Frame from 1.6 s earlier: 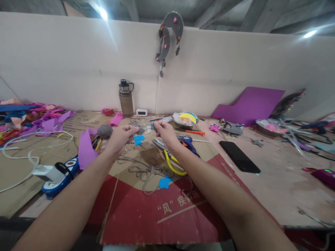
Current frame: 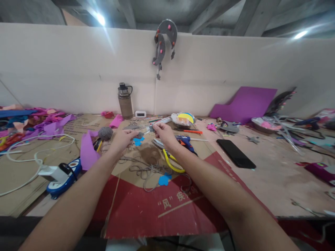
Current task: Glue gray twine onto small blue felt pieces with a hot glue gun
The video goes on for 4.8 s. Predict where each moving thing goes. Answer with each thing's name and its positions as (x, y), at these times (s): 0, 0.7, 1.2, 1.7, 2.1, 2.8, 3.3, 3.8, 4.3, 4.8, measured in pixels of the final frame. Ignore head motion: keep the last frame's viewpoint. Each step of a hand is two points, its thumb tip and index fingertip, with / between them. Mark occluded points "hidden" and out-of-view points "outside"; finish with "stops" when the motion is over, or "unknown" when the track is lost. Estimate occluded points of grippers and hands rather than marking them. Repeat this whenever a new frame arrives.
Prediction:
small gray felt shapes joined by twine: (141, 135) (141, 129) (142, 130) (146, 133) (147, 133) (145, 131) (145, 132) (144, 131) (147, 127) (147, 126)
left hand: (141, 131)/(138, 136) (139, 128)/(137, 131) (138, 129)/(139, 130) (140, 135)/(143, 135) (139, 137)/(144, 136) (137, 138)/(144, 136) (139, 129)/(140, 133) stops
right hand: (152, 124)/(154, 129) (153, 122)/(157, 128) (154, 121)/(158, 128) (155, 121)/(160, 127) (155, 122)/(158, 126) (144, 132)/(146, 137) (146, 130)/(151, 134) (150, 126)/(149, 131) (153, 125)/(153, 119) (153, 123)/(154, 118)

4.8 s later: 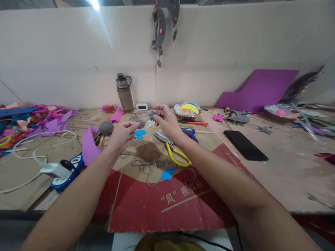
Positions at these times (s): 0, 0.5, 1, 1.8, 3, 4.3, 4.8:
small gray felt shapes joined by twine: (147, 119) (146, 119) (141, 118) (140, 126) (141, 126) (149, 132) (156, 133)
left hand: (141, 123)/(139, 127) (139, 122)/(138, 125) (130, 120)/(130, 118) (132, 131)/(138, 127) (136, 129)/(138, 125) (143, 130)/(140, 132) (153, 132)/(148, 125)
right hand: (153, 116)/(154, 110) (152, 115)/(151, 108) (150, 119)/(151, 117) (140, 129)/(143, 120) (147, 127)/(146, 128) (154, 136)/(155, 134) (161, 138)/(163, 136)

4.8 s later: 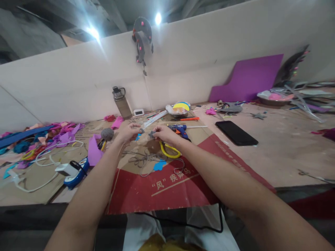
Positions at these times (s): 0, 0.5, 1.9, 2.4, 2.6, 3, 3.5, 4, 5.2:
right hand: (153, 136)/(154, 134) (153, 137)/(152, 133) (148, 139)/(147, 137) (146, 136)/(148, 136) (149, 133)/(150, 135) (153, 130)/(151, 133) (151, 130)/(149, 132) (150, 130)/(148, 132) (147, 130)/(150, 131)

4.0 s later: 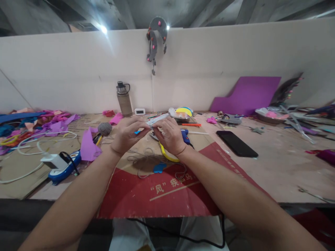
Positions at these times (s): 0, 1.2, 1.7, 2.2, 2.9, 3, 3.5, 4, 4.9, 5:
blue hot glue gun: (185, 135) (185, 135) (185, 135) (180, 133) (179, 116) (178, 116) (173, 120) (174, 120) (178, 118) (179, 120)
small gray felt shapes joined by twine: (152, 128) (151, 127) (151, 127) (151, 131) (147, 129) (147, 129) (145, 128) (144, 128) (144, 126) (142, 125)
left hand: (149, 130)/(148, 128) (149, 124)/(147, 122) (150, 128)/(150, 125) (147, 125)/(148, 124) (144, 126)/(146, 126) (144, 126)/(146, 125) (145, 126)/(147, 125) (144, 125)/(146, 124) (140, 122)/(140, 121) (140, 121)/(139, 120)
right hand: (156, 127)/(153, 129) (153, 127)/(156, 128) (151, 127)/(156, 129) (180, 127)/(184, 132) (179, 129)/(177, 125) (176, 131)/(175, 127) (174, 132)/(172, 127) (174, 132)/(176, 132) (177, 128)/(176, 129) unknown

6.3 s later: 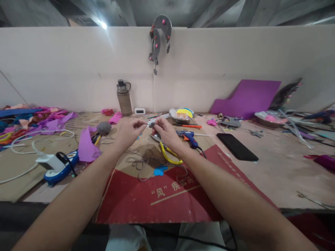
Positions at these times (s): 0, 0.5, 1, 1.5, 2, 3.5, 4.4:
small gray felt shapes joined by twine: (151, 125) (150, 127) (151, 128) (149, 130) stops
left hand: (146, 125)/(147, 125) (147, 125)/(147, 129) (150, 129)/(147, 130) (148, 131)/(146, 132) (147, 133)/(143, 135) (149, 129)/(144, 132) (149, 132)/(145, 135)
right hand: (153, 126)/(155, 126) (152, 127)/(154, 128) (151, 128)/(154, 130) (149, 132)/(151, 132) (148, 133)/(150, 136) (149, 129)/(149, 134) (148, 132)/(151, 136)

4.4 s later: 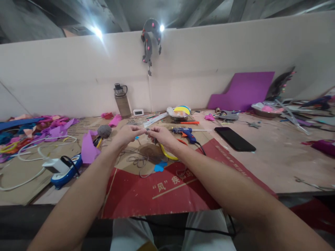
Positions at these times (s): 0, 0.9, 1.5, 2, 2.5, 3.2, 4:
left hand: (147, 131)/(143, 134) (145, 131)/(142, 133) (139, 129)/(141, 127) (143, 127)/(142, 126) (148, 127)/(147, 131) (140, 127)/(138, 133) (137, 128)/(135, 132)
right hand: (146, 132)/(149, 135) (148, 123)/(149, 132) (146, 131)/(147, 126) (147, 128)/(149, 127) (148, 128)/(150, 131) (146, 131)/(146, 130) (147, 137)/(149, 132)

